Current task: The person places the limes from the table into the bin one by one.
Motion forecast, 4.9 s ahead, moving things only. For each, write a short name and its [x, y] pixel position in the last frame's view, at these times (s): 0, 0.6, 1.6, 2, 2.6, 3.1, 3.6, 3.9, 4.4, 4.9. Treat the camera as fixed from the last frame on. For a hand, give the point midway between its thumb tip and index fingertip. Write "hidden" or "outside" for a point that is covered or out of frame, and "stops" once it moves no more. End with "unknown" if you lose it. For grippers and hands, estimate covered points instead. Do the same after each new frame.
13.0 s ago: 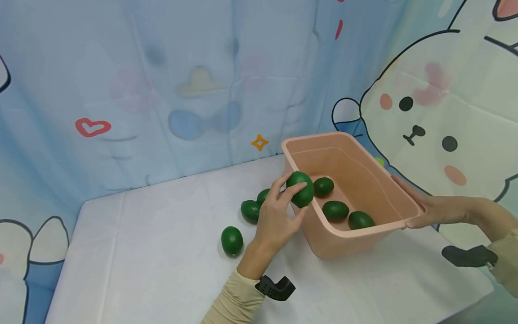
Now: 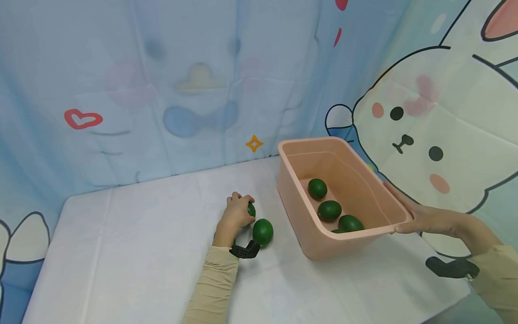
green lime: [246, 212] [246, 210] [249, 200] [249, 199] [259, 193] [271, 195] [274, 193] [278, 193] [283, 193] [290, 191]
left hand: [270, 208] [269, 207] [271, 198] [271, 196] [282, 192] [295, 194] [297, 192] [300, 192] [305, 192] [313, 191]

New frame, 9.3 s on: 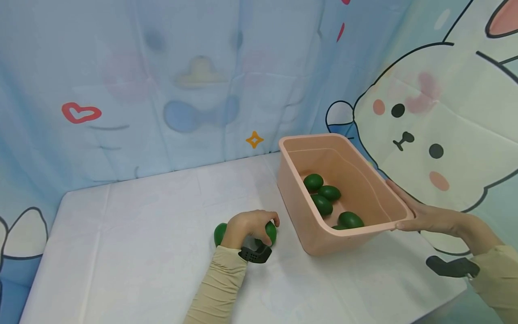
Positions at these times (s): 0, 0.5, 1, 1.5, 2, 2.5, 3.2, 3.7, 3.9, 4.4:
green lime: [266, 233] [266, 226] [266, 215] [269, 207] [274, 202] [281, 193] [308, 193] [330, 222] [330, 222] hidden
left hand: [288, 233] [287, 227] [287, 215] [289, 207] [296, 202] [303, 193] [326, 193] [322, 190] [318, 191] [282, 190]

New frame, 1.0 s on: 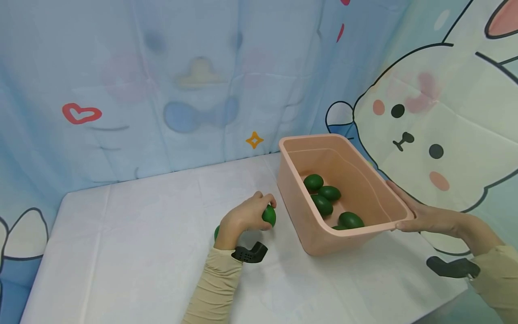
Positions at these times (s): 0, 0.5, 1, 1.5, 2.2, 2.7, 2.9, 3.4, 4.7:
green lime: [266, 215] [269, 207] [274, 202] [281, 194] [309, 193] [331, 222] [331, 222] hidden hidden
left hand: [287, 215] [290, 207] [296, 203] [303, 194] [327, 193] [322, 190] [318, 191] [282, 190] [250, 219]

